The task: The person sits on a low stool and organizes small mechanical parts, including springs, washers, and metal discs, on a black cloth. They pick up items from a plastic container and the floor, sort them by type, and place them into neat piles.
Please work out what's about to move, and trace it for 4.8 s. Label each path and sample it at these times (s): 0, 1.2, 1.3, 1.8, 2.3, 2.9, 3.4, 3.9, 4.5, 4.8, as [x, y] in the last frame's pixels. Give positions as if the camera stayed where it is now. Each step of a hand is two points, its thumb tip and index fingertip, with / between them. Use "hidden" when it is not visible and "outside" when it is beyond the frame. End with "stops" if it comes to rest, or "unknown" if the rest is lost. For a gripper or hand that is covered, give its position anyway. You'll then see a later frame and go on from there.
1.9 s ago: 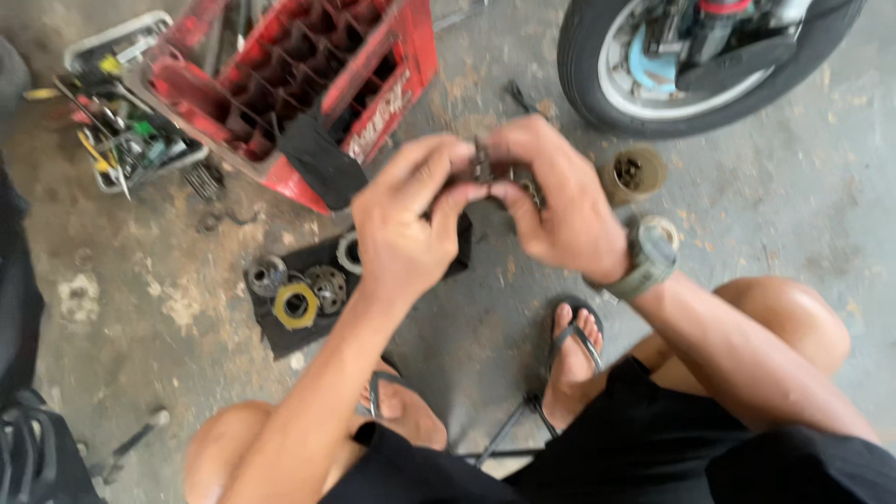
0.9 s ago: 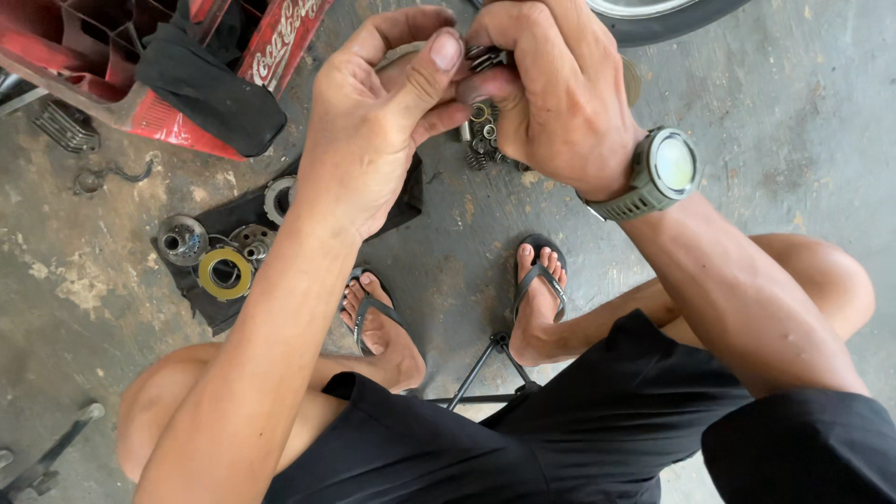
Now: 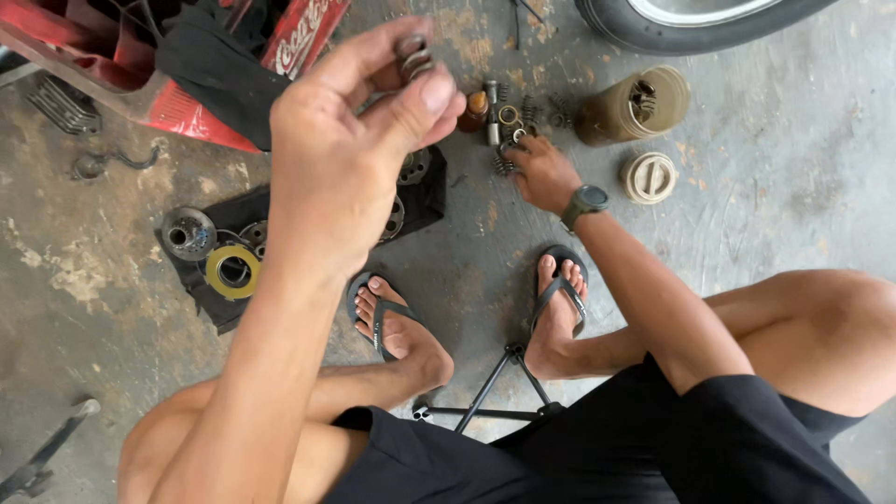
steel coil spring: [414, 59] [507, 232] [512, 234] [526, 237] [530, 235] [540, 206] [507, 129] [499, 121] [563, 149] [537, 141]
steel coil spring: hidden [547, 218] [560, 233] [580, 247] [587, 248] [659, 167] [615, 181] [606, 184] [624, 183] [641, 182]
left hand: [437, 82]/[428, 26] [518, 242]/[532, 155] [523, 248]/[535, 181] [533, 248]/[544, 189] [540, 244]/[552, 189] [550, 245]/[557, 170] [527, 160]/[509, 65] [515, 154]/[489, 64] [568, 178]/[569, 132] [543, 165]/[541, 119]
right hand: [506, 172]/[501, 153] [534, 249]/[551, 159] [557, 261]/[570, 168] [568, 278]/[592, 202] [572, 276]/[599, 200] [630, 225]/[659, 136] [589, 186]/[589, 191] [610, 175]/[607, 175] [559, 166]/[579, 166] [560, 170]/[571, 164]

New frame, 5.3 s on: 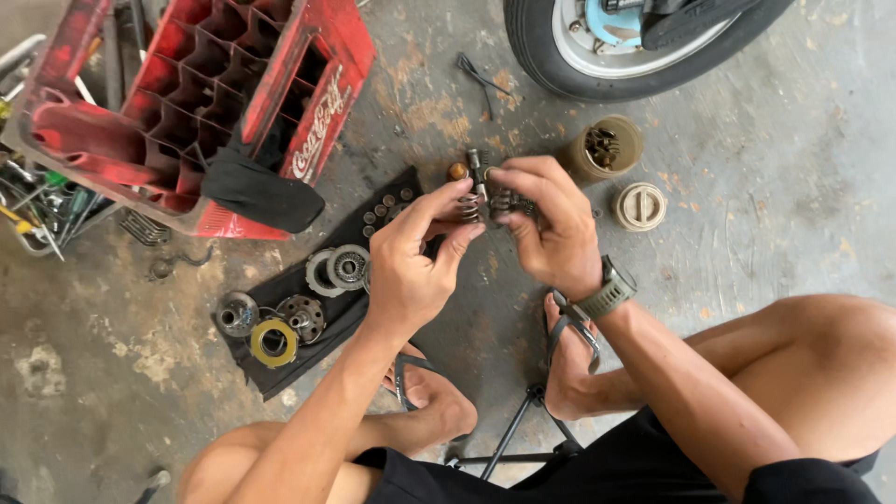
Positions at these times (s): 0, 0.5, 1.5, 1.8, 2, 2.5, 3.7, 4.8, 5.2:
steel coil spring: [469, 207] [476, 221] [463, 233] [461, 239] [460, 244] [459, 249] [465, 237] [364, 225] [371, 227]
steel coil spring: [500, 203] [498, 214] [492, 230] [488, 237] [486, 243] [486, 247] [488, 233] [390, 213] [396, 219]
left hand: [475, 219]/[469, 180] [478, 233]/[473, 196] [471, 245]/[457, 202] [467, 250]/[454, 209] [468, 256]/[455, 215] [468, 260]/[456, 221] [470, 250]/[459, 213] [373, 225]/[359, 200] [383, 238]/[368, 206]
right hand: [496, 210]/[493, 167] [495, 227]/[481, 193] [494, 249]/[484, 190] [488, 258]/[476, 199] [484, 268]/[474, 203] [486, 276]/[474, 207] [500, 254]/[479, 194] [498, 194]/[498, 177] [503, 199]/[509, 177]

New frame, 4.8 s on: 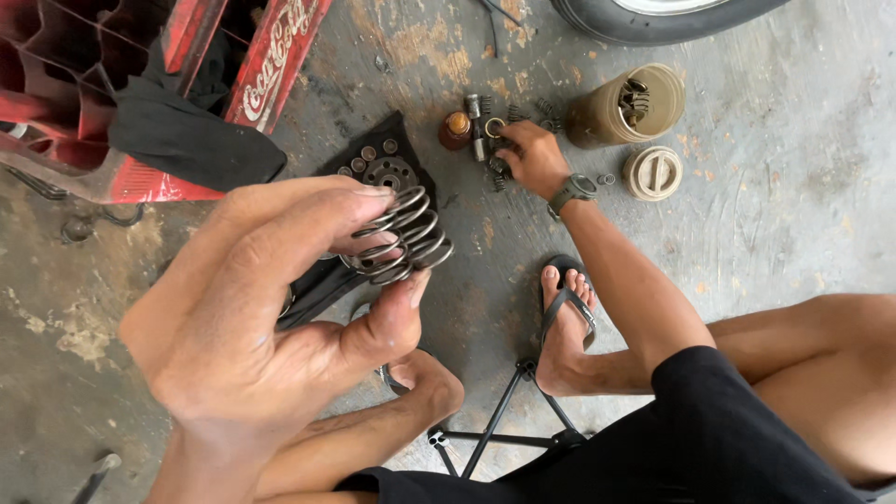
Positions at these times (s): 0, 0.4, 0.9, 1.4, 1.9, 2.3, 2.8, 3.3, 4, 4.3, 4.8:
steel coil spring: [378, 248] [394, 260] [388, 263] [441, 198] [435, 200] [443, 229] [440, 222] [442, 232] [419, 270] [410, 269] [441, 193]
steel coil spring: [421, 228] [436, 245] [431, 242] [464, 188] [449, 190] [474, 216] [474, 202] [471, 216] [446, 254] [435, 252] [456, 187]
thin coil spring: hidden hidden [515, 141] [523, 93] [574, 152] [533, 179] [524, 194] [531, 235] [544, 235] [540, 237] [606, 174]
left hand: [394, 250]/[369, 204] [418, 281]/[387, 219] [417, 272]/[387, 216] [470, 228]/[445, 170] [464, 235]/[440, 155] [479, 245]/[489, 188] [479, 220]/[488, 186] [500, 229]/[492, 189] [495, 249]/[473, 202] [484, 239]/[455, 205] [490, 193]/[470, 173]
right hand: [497, 150]/[498, 130] [504, 158]/[514, 132] [517, 143]/[519, 140] [540, 97]/[541, 102] [619, 149]/[593, 153] [577, 198]/[565, 196] [555, 195]/[545, 200] [556, 239]/[555, 242] [557, 254]/[564, 242] [547, 259]/[560, 245] [594, 200]/[624, 109]

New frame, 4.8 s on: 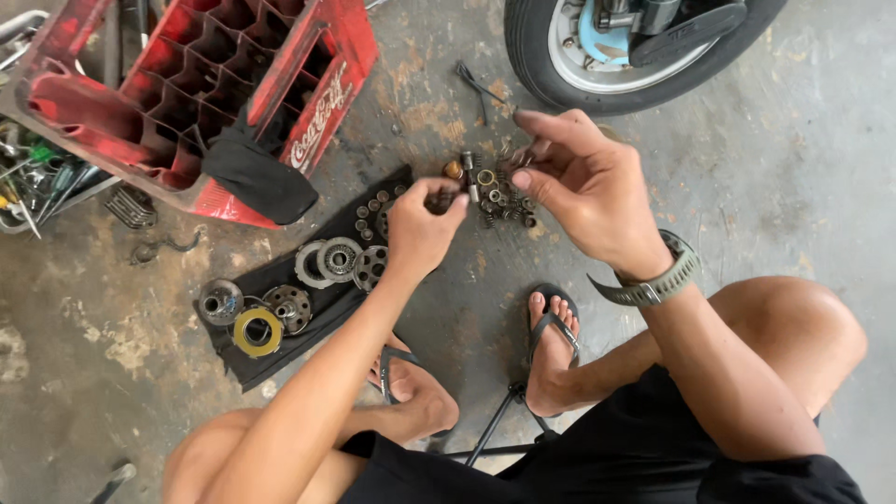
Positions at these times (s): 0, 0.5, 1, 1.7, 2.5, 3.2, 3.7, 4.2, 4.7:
steel coil spring: [435, 203] [470, 223] [468, 222] [420, 189] [445, 214] [376, 213] [335, 212] [314, 205] [309, 201]
steel coil spring: [447, 199] [474, 224] [472, 221] [439, 176] [466, 206] [395, 153] [357, 181] [336, 180] [331, 169]
thin coil spring: [524, 158] [567, 142] [573, 136] [598, 129] [525, 202] [529, 147] [514, 150] hidden hidden
steel coil spring: hidden hidden hidden hidden hidden hidden hidden [487, 161] [486, 127]
left hand: [471, 202]/[458, 190] [476, 225]/[471, 221] [487, 218]/[467, 212] [468, 178]/[447, 154] [490, 215]/[476, 189] [411, 164]/[416, 143] [366, 184]/[383, 165] [347, 182]/[356, 160] [343, 175]/[345, 145]
right hand: [518, 175]/[528, 119] [543, 145]/[564, 132] [562, 135]/[566, 122] [570, 139]/[587, 91] [519, 219]/[516, 172] [515, 183]/[515, 127] [511, 155]/[507, 140] [492, 169]/[487, 140] [478, 127]/[480, 118]

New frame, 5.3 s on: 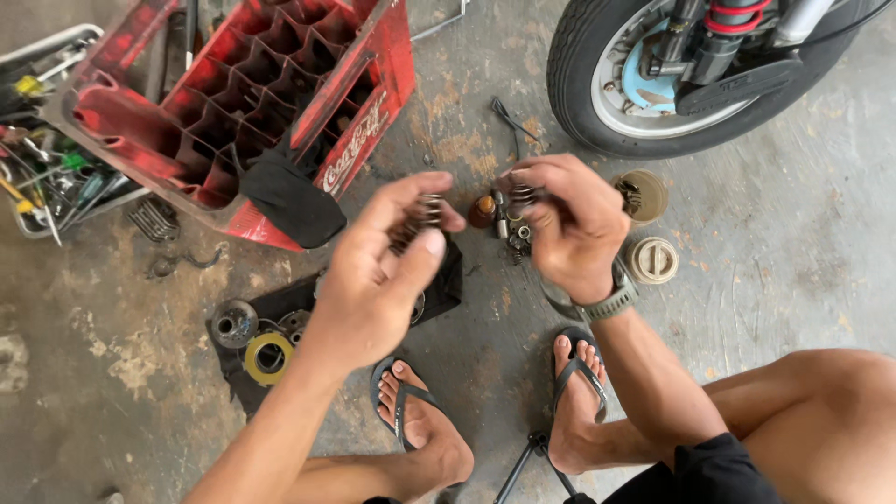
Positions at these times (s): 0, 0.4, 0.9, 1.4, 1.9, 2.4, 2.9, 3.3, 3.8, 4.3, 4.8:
steel coil spring: [405, 235] [415, 256] [419, 283] [432, 275] [449, 288] [439, 285] [462, 272] [501, 242] [501, 218] [403, 205] [382, 214]
steel coil spring: [430, 213] [456, 236] [473, 268] [491, 267] [481, 284] [469, 276] [495, 263] [538, 231] [535, 208] [434, 194] [413, 204]
steel coil spring: [524, 192] [496, 235] [502, 275] [523, 272] [510, 281] [519, 270] [528, 258] [575, 227] [570, 204] [465, 183] [450, 188]
left hand: [436, 231]/[447, 186] [456, 264]/[435, 197] [470, 296]/[450, 241] [473, 282]/[462, 212] [489, 306]/[479, 254] [485, 296]/[478, 252] [510, 295]/[500, 222] [549, 254]/[545, 188] [557, 230]/[545, 170] [472, 203]/[450, 154] [435, 226]/[411, 155]
right hand: [533, 195]/[518, 188] [499, 262]/[505, 200] [502, 299]/[497, 242] [499, 288]/[508, 241] [497, 300]/[498, 253] [514, 297]/[507, 250] [525, 288]/[520, 231] [578, 267]/[592, 175] [581, 241]/[591, 166] [577, 196]/[552, 191] [568, 198]/[551, 195]

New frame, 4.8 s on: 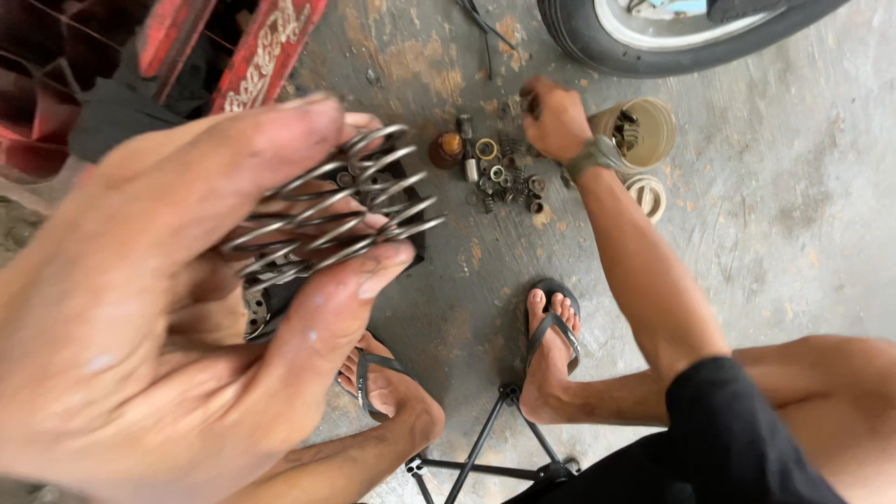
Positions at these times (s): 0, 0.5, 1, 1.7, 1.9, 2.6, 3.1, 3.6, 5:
steel coil spring: [263, 245] [332, 310] [377, 349] [368, 416] [338, 408] [271, 189] hidden hidden hidden
steel coil spring: [325, 217] [389, 282] [435, 327] [438, 390] [400, 385] [308, 185] [317, 177] [317, 171] [300, 175]
steel coil spring: [392, 182] [444, 248] [487, 299] [503, 373] [458, 371] [288, 183] hidden hidden hidden
steel coil spring: [531, 104] [561, 195] [546, 257] [540, 316] [506, 307] [359, 143] [382, 150] [377, 152] [379, 161]
left hand: [371, 248]/[307, 122] [425, 281]/[391, 207] [454, 325]/[454, 268] [468, 400]/[436, 341] [437, 388]/[388, 353] [308, 185]/[293, 168] [311, 175]/[304, 172] [312, 170]/[313, 169] [296, 172]/[299, 175]
right hand: [547, 126]/[527, 121] [569, 217]/[545, 160] [561, 293]/[525, 209] [558, 385]/[533, 252] [490, 385]/[486, 256] [348, 157]/[343, 143] [376, 141]/[374, 140] [373, 154]/[373, 152] [355, 121]/[353, 118]

